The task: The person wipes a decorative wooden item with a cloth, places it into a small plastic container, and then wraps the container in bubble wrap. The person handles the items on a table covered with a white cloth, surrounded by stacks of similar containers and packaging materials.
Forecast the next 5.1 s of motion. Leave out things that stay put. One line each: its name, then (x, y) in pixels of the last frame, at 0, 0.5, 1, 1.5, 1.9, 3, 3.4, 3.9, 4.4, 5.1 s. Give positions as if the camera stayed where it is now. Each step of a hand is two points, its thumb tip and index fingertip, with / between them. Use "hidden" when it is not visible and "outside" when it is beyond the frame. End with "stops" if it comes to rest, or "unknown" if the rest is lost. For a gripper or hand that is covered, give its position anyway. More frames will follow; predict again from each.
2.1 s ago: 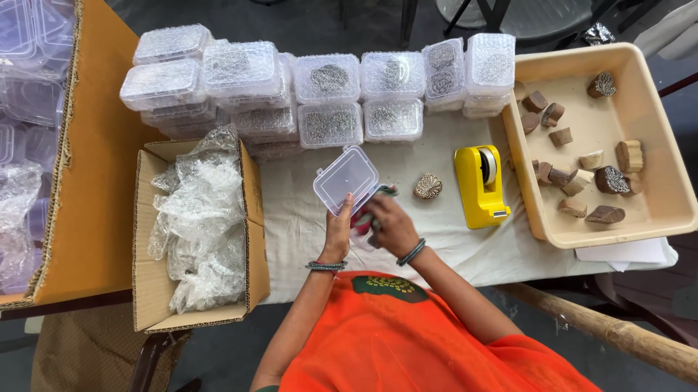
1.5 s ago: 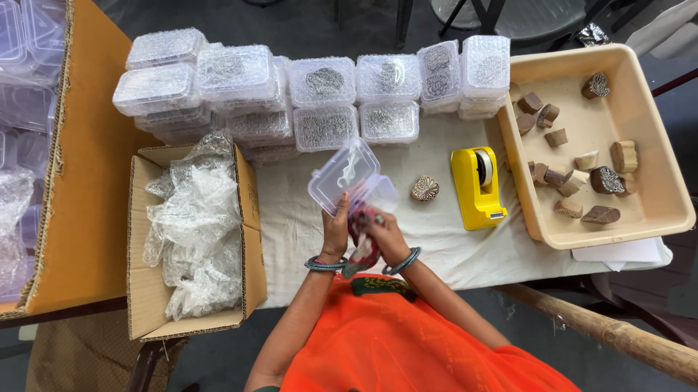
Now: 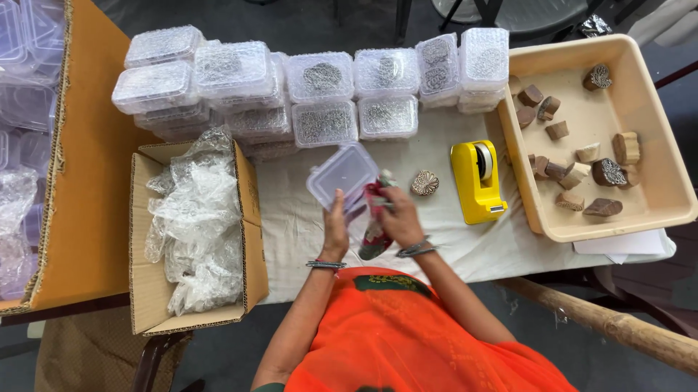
small clear plastic container with hinged lid: (347, 183) (344, 184) (355, 183) (345, 181) (363, 189) (365, 194) (375, 206) (372, 197) stops
red and green patterned cloth: (377, 216) (363, 218) (366, 233) (360, 239) (414, 203) (431, 227) (464, 225) (448, 228) stops
carved wooden printing block: (424, 183) (424, 183) (424, 183) (424, 183) (424, 183) (424, 183) (424, 183) (424, 183) (417, 191) (370, 202)
left hand: (335, 192)/(343, 182) (331, 192)/(345, 185) (345, 188)/(349, 208) (330, 186)/(344, 185) (335, 193)/(348, 184) (347, 190)/(354, 190) (356, 194)/(366, 200) (368, 230)/(349, 201) (364, 225)/(347, 195) (364, 225)/(348, 192)
right hand: (386, 208)/(385, 193) (369, 217)/(364, 199) (371, 245)/(358, 231) (375, 242)/(366, 224) (415, 203)/(423, 188) (432, 208)/(429, 212) (421, 212)/(431, 201) (401, 207)/(404, 206) (417, 206)/(423, 174) (369, 216)/(375, 193)

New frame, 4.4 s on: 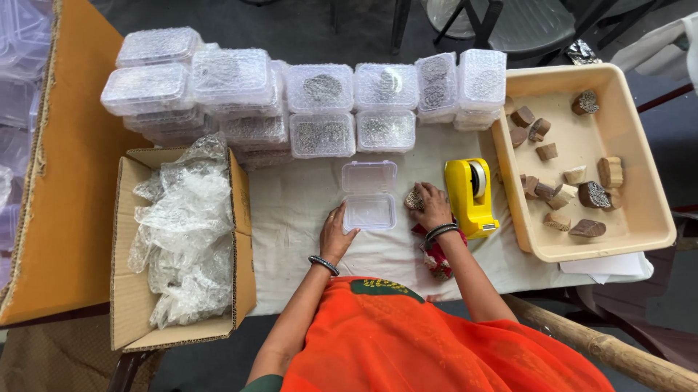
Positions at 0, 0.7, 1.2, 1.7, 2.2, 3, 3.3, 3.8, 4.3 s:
carved wooden printing block: (416, 199) (367, 208) (368, 208) (368, 208) (368, 208) (368, 208) (368, 208) (368, 208) (376, 205)
right hand: (413, 214)/(420, 182) (365, 222)/(372, 199) (381, 198)/(391, 180) (401, 191)/(398, 186) (392, 224)/(392, 209) (383, 228)/(386, 187) (382, 228)/(386, 190) (383, 228)/(387, 192) (387, 227)/(393, 187)

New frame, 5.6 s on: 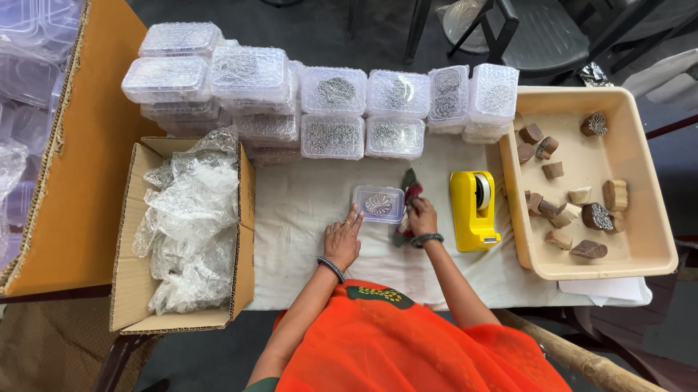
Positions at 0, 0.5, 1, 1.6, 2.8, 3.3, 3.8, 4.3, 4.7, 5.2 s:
red and green patterned cloth: (410, 200) (427, 219) (426, 231) stops
sheet of bubble wrap: hidden hidden hidden (197, 188) (158, 234) (163, 248) (168, 254) (300, 189) (306, 202) (340, 202)
left hand: (355, 242)/(360, 212) (355, 237)/(355, 208) (337, 241)/(331, 219) (177, 200)/(180, 202) (92, 273)/(102, 271) (65, 276)/(87, 271) (130, 238)/(150, 234) (307, 241)/(291, 201) (300, 217)/(302, 205) (292, 202)/(286, 207)
right hand: (410, 206)/(410, 199) (430, 239)/(425, 223) (376, 214)/(374, 195) (377, 217)/(377, 193) (215, 165)/(215, 158) (239, 206)/(245, 193) (181, 232)/(153, 199) (309, 168)/(315, 164) (337, 178)/(341, 178) (394, 182)/(390, 185)

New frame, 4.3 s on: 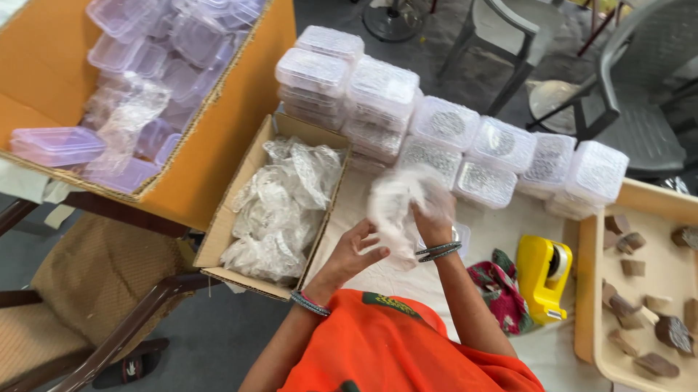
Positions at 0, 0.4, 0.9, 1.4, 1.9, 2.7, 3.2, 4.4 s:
sheet of bubble wrap: (401, 207) (397, 221) (417, 233) (429, 254) (434, 257) (444, 263) (447, 248) (439, 234)
left hand: (390, 257)/(382, 215) (390, 233)/(392, 222) (377, 217)/(370, 220) (400, 227)/(401, 232) (415, 268)/(412, 266) (390, 251)/(388, 246) (395, 215)/(399, 209) (379, 232)/(391, 201)
right hand: (413, 191)/(419, 189) (427, 210)/(430, 210) (469, 232)/(464, 233) (472, 267)/(482, 238) (470, 234)/(465, 241) (514, 245)/(503, 248) (508, 248)/(515, 237) (479, 248)/(487, 230)

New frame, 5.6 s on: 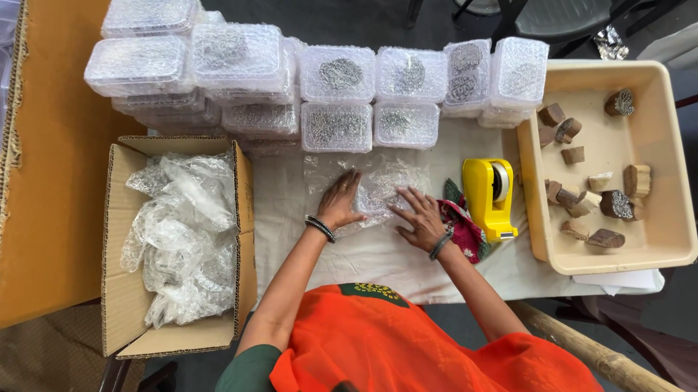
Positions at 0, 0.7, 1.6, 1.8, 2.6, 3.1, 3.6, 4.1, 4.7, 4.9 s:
small clear plastic container with hinged lid: (383, 194) (383, 194) (383, 194) (383, 194) (388, 196) (384, 203) (376, 214) (376, 214) (390, 209) (388, 208)
sheet of bubble wrap: (373, 189) (385, 193) (383, 191) (384, 191) (377, 192) (379, 213) (364, 213) (366, 203) (375, 194) (376, 196)
left hand: (365, 219)/(360, 171) (376, 223)/(372, 172) (356, 223)/(346, 185) (356, 228)/(342, 185) (371, 226)/(378, 175) (364, 200)/(349, 166) (332, 205)/(324, 199) (308, 218)/(303, 209) (388, 222)/(400, 197) (386, 229)/(404, 192)
right hand: (397, 230)/(390, 206) (431, 181)/(434, 179) (392, 197)/(396, 176) (366, 206)/(374, 174) (397, 224)/(404, 174) (406, 204)/(407, 201) (415, 207)/(426, 195) (435, 230)/(436, 231) (425, 208)/(429, 207) (431, 209)/(434, 211)

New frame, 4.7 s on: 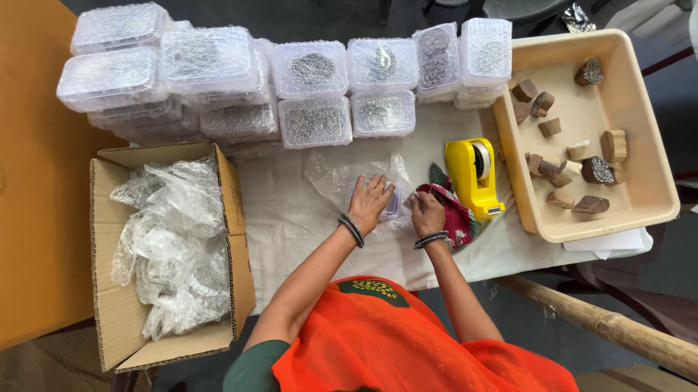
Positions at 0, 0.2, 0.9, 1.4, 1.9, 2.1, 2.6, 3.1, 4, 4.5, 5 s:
left hand: (377, 213)/(387, 187) (376, 220)/(390, 182) (369, 211)/(363, 184) (347, 202)/(344, 201) (351, 204)/(357, 190) (368, 228)/(375, 202) (366, 229)/(371, 199) (371, 232)/(376, 201) (376, 233)/(381, 201) (363, 226)/(377, 204) (357, 202)/(360, 180)
right hand: (412, 196)/(416, 195) (418, 197)/(421, 198) (423, 206)/(434, 193) (391, 211)/(396, 208) (395, 200)/(400, 205) (397, 198)/(401, 202) (395, 203)/(397, 195) (396, 195)/(402, 196) (379, 174)/(376, 170) (377, 205)/(369, 192) (372, 207)/(369, 195)

